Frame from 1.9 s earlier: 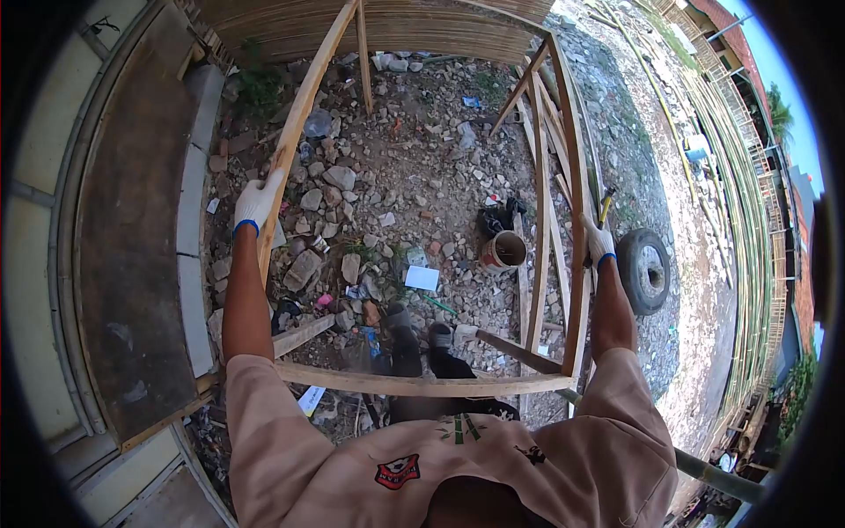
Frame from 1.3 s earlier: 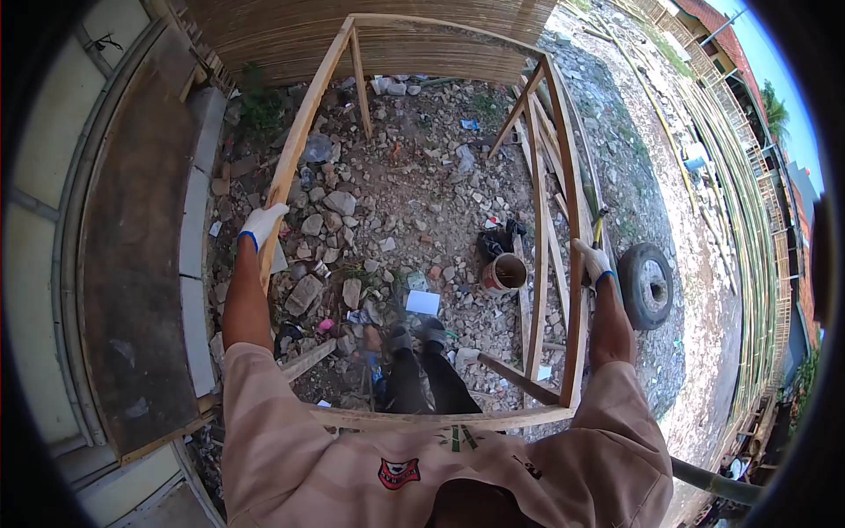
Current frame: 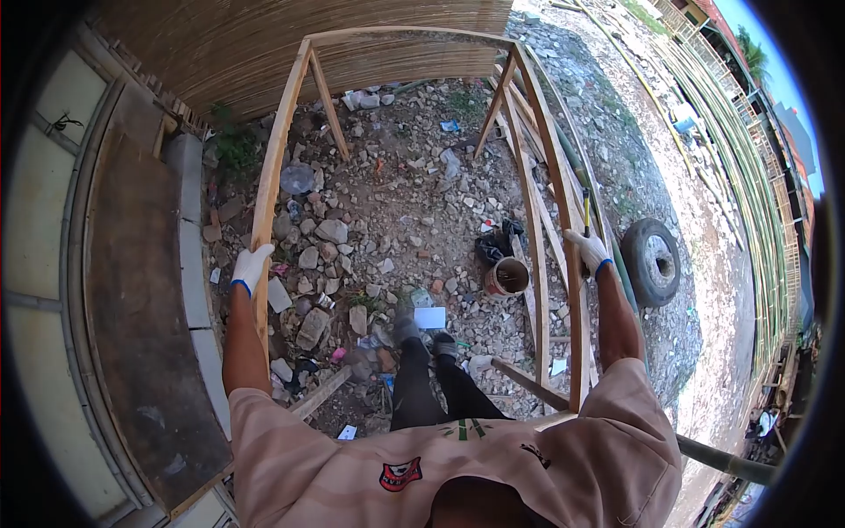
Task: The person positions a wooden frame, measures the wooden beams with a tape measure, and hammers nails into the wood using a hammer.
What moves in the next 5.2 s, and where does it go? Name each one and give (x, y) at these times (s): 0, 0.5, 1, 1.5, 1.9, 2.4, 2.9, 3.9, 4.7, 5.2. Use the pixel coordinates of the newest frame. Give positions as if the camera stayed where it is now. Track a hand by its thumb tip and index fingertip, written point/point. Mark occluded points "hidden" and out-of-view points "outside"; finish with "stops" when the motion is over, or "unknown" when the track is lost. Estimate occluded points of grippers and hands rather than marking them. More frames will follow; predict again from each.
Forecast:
wooden frame with legs: (420, 218) (403, 233) (352, 253) (282, 284) (313, 282) (353, 274) (348, 288) (337, 298) (354, 299) (412, 342)
yellow-handled claw hammer: (588, 215) (588, 193) (548, 144) (479, 89) (445, 65) (416, 67) (373, 93) (320, 114) (344, 83) (530, 220)
left hand: (270, 242)/(258, 250) (240, 260)/(234, 265) (181, 316)/(185, 321) (155, 384)/(163, 387) (205, 426)/(211, 428) (289, 454)/(287, 454) (332, 467)/(332, 467) (353, 452)/(362, 452) (352, 427)/(362, 429) (359, 433)/(361, 430)
right hand: (565, 230)/(570, 240) (567, 210)/(573, 223) (529, 170)/(537, 183) (464, 119)/(473, 127) (439, 95)/(451, 103) (419, 97)/(428, 99) (379, 117)/(384, 110) (333, 136)/(338, 123) (355, 114)/(370, 103) (547, 260)/(544, 233)

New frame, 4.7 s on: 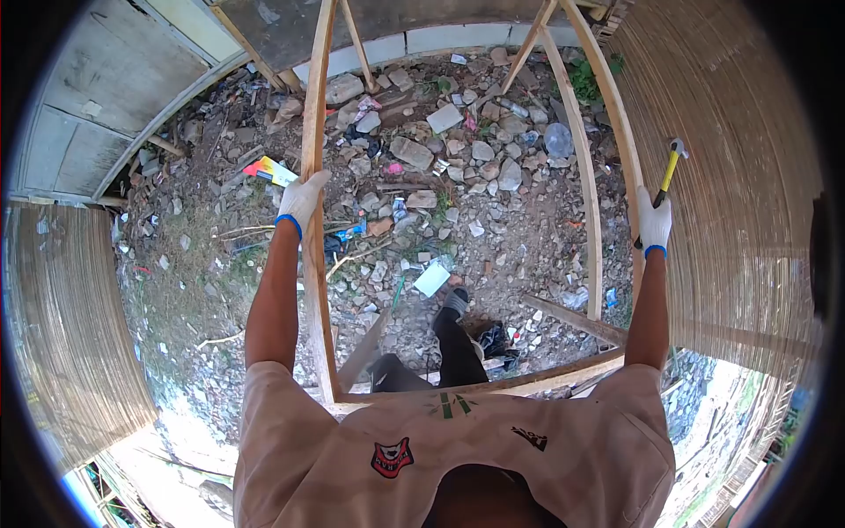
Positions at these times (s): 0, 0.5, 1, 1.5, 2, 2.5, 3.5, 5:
wooden frame with legs: (469, 178) (488, 188) (494, 178) (480, 182) (482, 176) (478, 171) (483, 175) (483, 185)
yellow-handled claw hammer: (668, 176) (550, 364) (469, 433) (449, 419) (460, 417) (464, 422) (569, 404) (567, 420)
left hand: (326, 172)/(321, 185) (321, 178)/(320, 185) (330, 180)/(322, 184) (299, 169)/(319, 183) (254, 94)/(260, 101) (338, 33)/(313, 33) (341, 37)/(338, 46) outside
right hand: (642, 187)/(650, 204) (505, 385)/(532, 382) (431, 421)/(443, 420) (421, 398)/(426, 401) (429, 399)/(434, 413) (433, 400)/(434, 414) (555, 381)/(544, 391) (545, 398)/(541, 417)

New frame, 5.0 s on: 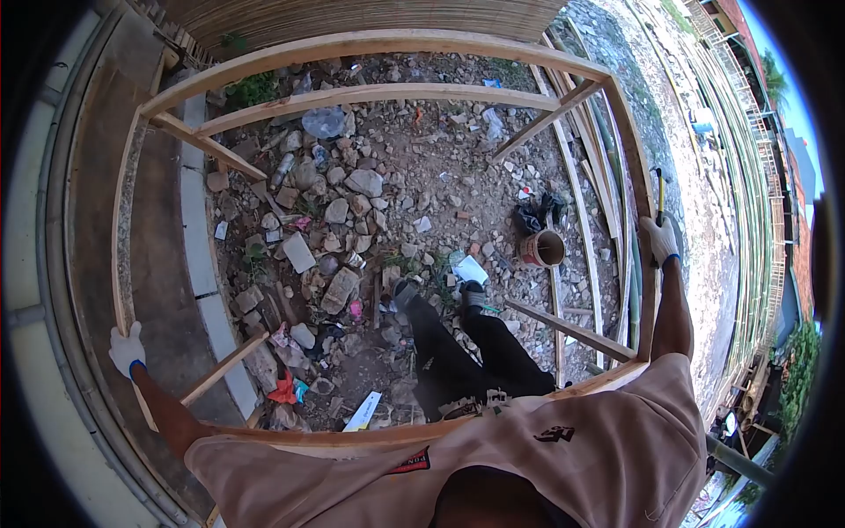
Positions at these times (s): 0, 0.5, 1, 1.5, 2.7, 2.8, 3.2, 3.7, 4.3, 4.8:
wooden frame with legs: (383, 218) (392, 209) (394, 214) (386, 218) (410, 221) stops
yellow-handled claw hammer: (661, 201) (656, 170) (653, 167) (656, 162) (571, 420) (555, 426) (548, 387) (532, 346) (531, 325) (530, 325)
left hand: (134, 323)/(116, 325) (152, 308)/(135, 315) (153, 299)/(130, 304) (313, 375)/(286, 373) (445, 422)/(430, 418) (458, 422)/(443, 416) (477, 401)/(467, 387) (502, 355)/(495, 346) (531, 347)/(535, 338) (514, 352)/(521, 342)
right hand: (643, 218)/(650, 218) (641, 186)/(652, 192) (642, 172)/(650, 186) (646, 172)/(649, 187) (566, 431)/(561, 436) (548, 440)/(548, 440) (547, 396)/(547, 399) (534, 357)/(538, 353) (532, 337)/(536, 337) (528, 339)/(531, 339)

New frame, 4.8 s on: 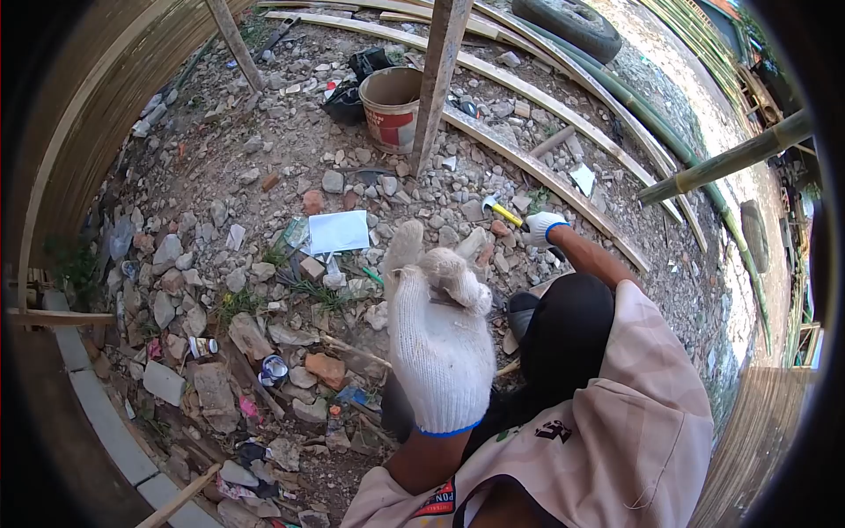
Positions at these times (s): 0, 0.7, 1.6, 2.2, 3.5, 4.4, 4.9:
orange and black tape measure: (463, 107) (463, 107) (463, 107) (479, 99) outside (338, 85) (261, 83)
left hand: (410, 274)/(411, 226) (375, 269)/(397, 246) (381, 214)/(392, 175) (389, 152)/(386, 153) outside (298, 87)/(324, 95) (202, 108)/(226, 99)
right hand: (526, 236)/(533, 233) (530, 161)/(537, 158) (467, 105)/(456, 102) (482, 109)/(477, 94) outside (351, 125)/(330, 39) (276, 134)/(231, 56)

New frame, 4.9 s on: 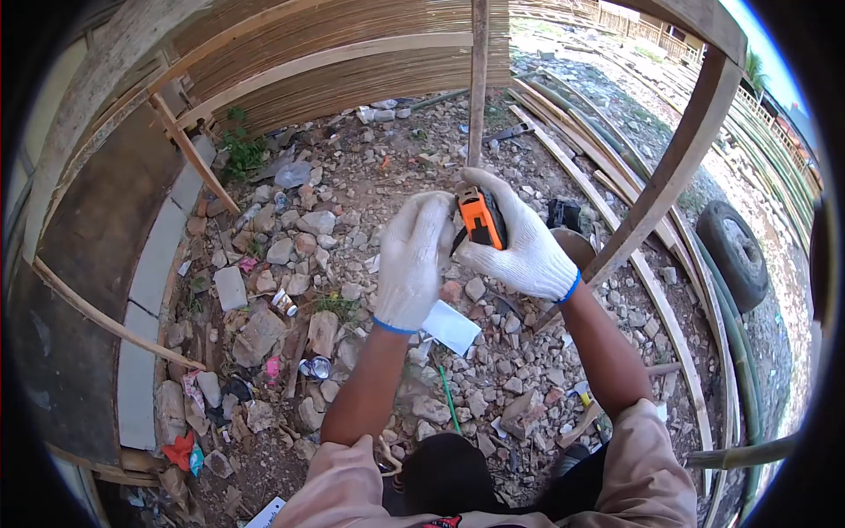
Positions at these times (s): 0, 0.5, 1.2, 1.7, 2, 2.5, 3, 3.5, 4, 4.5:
orange and black tape measure: (481, 219) (554, 266) (714, 273) (686, 276) (686, 298) (614, 303) (609, 302) (609, 299) (614, 301) (665, 288)
left hand: (437, 200)/(453, 204) (548, 262)/(523, 248) unknown
right hand: (467, 254)/(473, 173) (541, 301)/(536, 234) (678, 280)/(659, 226) (636, 269)/(619, 250) (621, 271)/(608, 278) (624, 276)/(614, 276) (618, 273)/(609, 275) (617, 270)/(608, 274) (621, 271)/(609, 274) (676, 263)/(663, 262)

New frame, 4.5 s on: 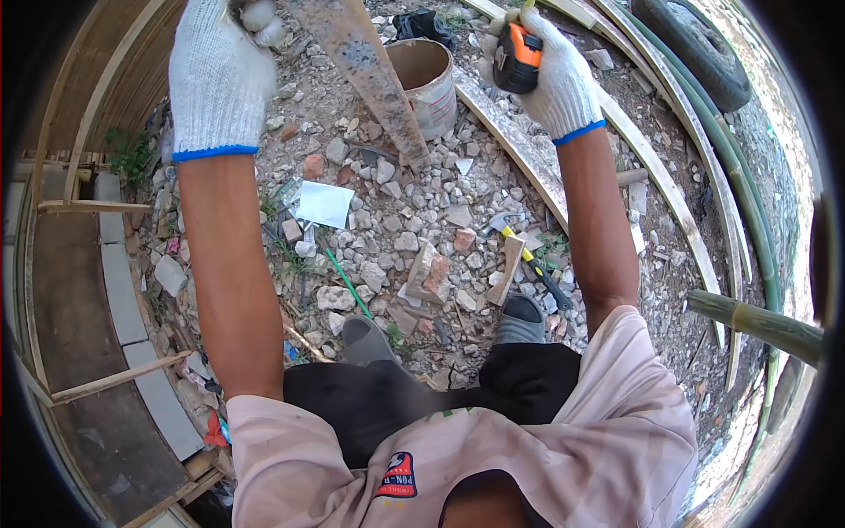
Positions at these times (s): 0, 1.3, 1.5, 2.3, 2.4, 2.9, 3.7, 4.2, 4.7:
orange and black tape measure: (518, 58) (450, 236) stops
small metal nail: hidden hidden hidden hidden hidden hidden (481, 148) outside outside
left hand: outside outside outside (231, 23)/(227, 26) (227, 31)/(225, 34) (188, 46)/(189, 50) outside outside outside
right hand: (527, 15)/(504, 21) (498, 164)/(499, 165) (497, 163)/(498, 164) (496, 164)/(497, 165) (497, 166)/(498, 166) (494, 166)/(496, 161) (489, 142)/(481, 143) outside outside

